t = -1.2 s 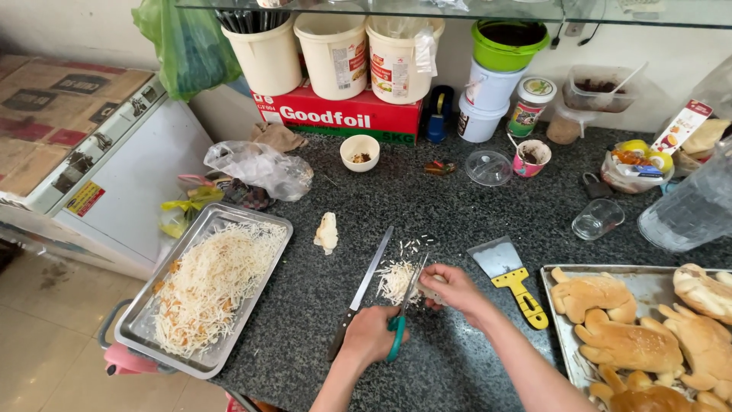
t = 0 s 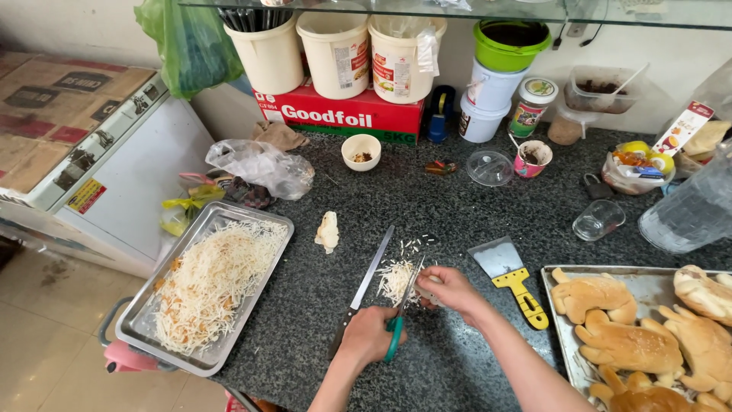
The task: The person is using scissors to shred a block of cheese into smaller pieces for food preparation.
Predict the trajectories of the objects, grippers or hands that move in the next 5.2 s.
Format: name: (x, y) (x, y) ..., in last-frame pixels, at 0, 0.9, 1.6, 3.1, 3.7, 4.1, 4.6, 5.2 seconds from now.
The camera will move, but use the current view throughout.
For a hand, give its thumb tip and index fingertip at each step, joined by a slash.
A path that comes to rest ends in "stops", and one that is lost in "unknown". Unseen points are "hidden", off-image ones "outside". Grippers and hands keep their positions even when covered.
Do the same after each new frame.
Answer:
green-handled scissors: (400, 311) (398, 310) (393, 308) (382, 281) (390, 310) (391, 305) (387, 307) (388, 313)
small white block of cheese: (430, 285) (428, 281) (429, 275) (408, 250) (425, 267) (421, 275) (419, 278) (416, 282)
left hand: (399, 336)/(399, 330) (398, 336)/(396, 333) (396, 334)/(391, 331) (358, 335)/(355, 309) (395, 335)/(390, 321) (392, 332)/(387, 327) (386, 334)/(384, 332) (388, 341)/(385, 338)
right hand: (419, 284)/(415, 286) (417, 281)/(413, 283) (419, 275)/(415, 275) (389, 251)/(387, 252) (416, 267)/(413, 268) (412, 279)/(409, 278) (410, 280)/(407, 282) (406, 286)/(404, 286)

